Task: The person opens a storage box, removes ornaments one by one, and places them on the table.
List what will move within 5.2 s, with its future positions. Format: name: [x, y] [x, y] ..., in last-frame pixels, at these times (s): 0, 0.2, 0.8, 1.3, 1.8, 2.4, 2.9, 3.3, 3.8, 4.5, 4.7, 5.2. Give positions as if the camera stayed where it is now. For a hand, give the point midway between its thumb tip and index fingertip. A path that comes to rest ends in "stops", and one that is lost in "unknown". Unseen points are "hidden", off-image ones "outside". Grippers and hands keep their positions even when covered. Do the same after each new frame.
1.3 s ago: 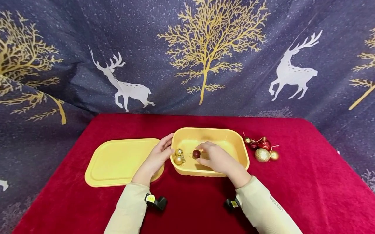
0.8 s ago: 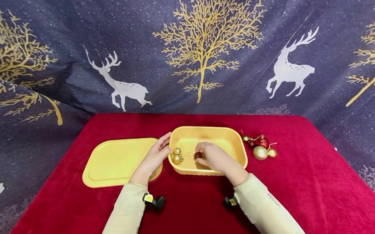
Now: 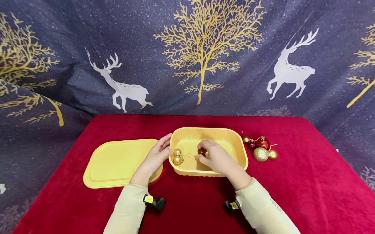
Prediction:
small dark red ball ornament: [202, 151] [202, 150] [211, 143] [219, 137] [229, 132] [242, 129] [250, 128] [256, 128] [264, 129] [274, 132] [275, 135] [277, 140]
right hand: [198, 154] [199, 152] [208, 143] [216, 139] [227, 133] [240, 128] [247, 128] [254, 127] [262, 127] [274, 130] [276, 132] [277, 139]

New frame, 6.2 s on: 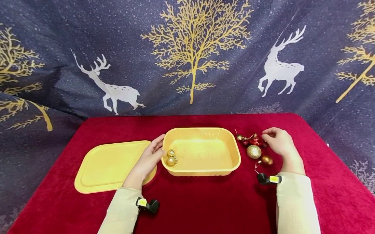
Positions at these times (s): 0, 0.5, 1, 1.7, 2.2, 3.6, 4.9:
right hand: [263, 135] [265, 131] [251, 128] [229, 133] [209, 143] [170, 159] [169, 164]

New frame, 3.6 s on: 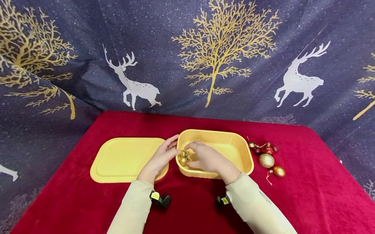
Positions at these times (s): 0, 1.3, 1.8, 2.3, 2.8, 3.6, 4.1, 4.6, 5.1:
small satin gold ball ornament: [183, 161] [183, 161] [188, 157] [204, 153] [219, 148] [242, 136] [250, 134] [264, 133] [278, 140]
right hand: [185, 158] [183, 163] [189, 160] [204, 157] [217, 149] [239, 138] [249, 134] [261, 132] [276, 140]

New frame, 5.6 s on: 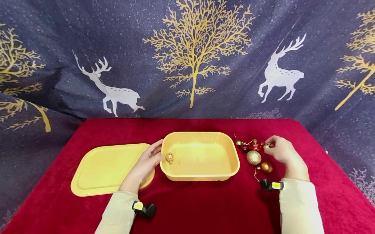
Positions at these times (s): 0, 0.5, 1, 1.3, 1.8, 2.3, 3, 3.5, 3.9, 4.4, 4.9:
right hand: [266, 147] [265, 153] [263, 150] [259, 140] [238, 137] [208, 141] [177, 152] [169, 160] [168, 163] [170, 164] [171, 161]

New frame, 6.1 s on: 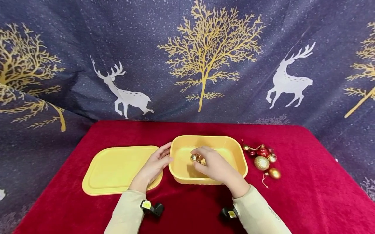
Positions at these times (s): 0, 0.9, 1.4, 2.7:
small shiny gold ball ornament: [195, 158] [199, 154] [202, 152] [276, 154]
right hand: [192, 160] [196, 156] [200, 154] [274, 155]

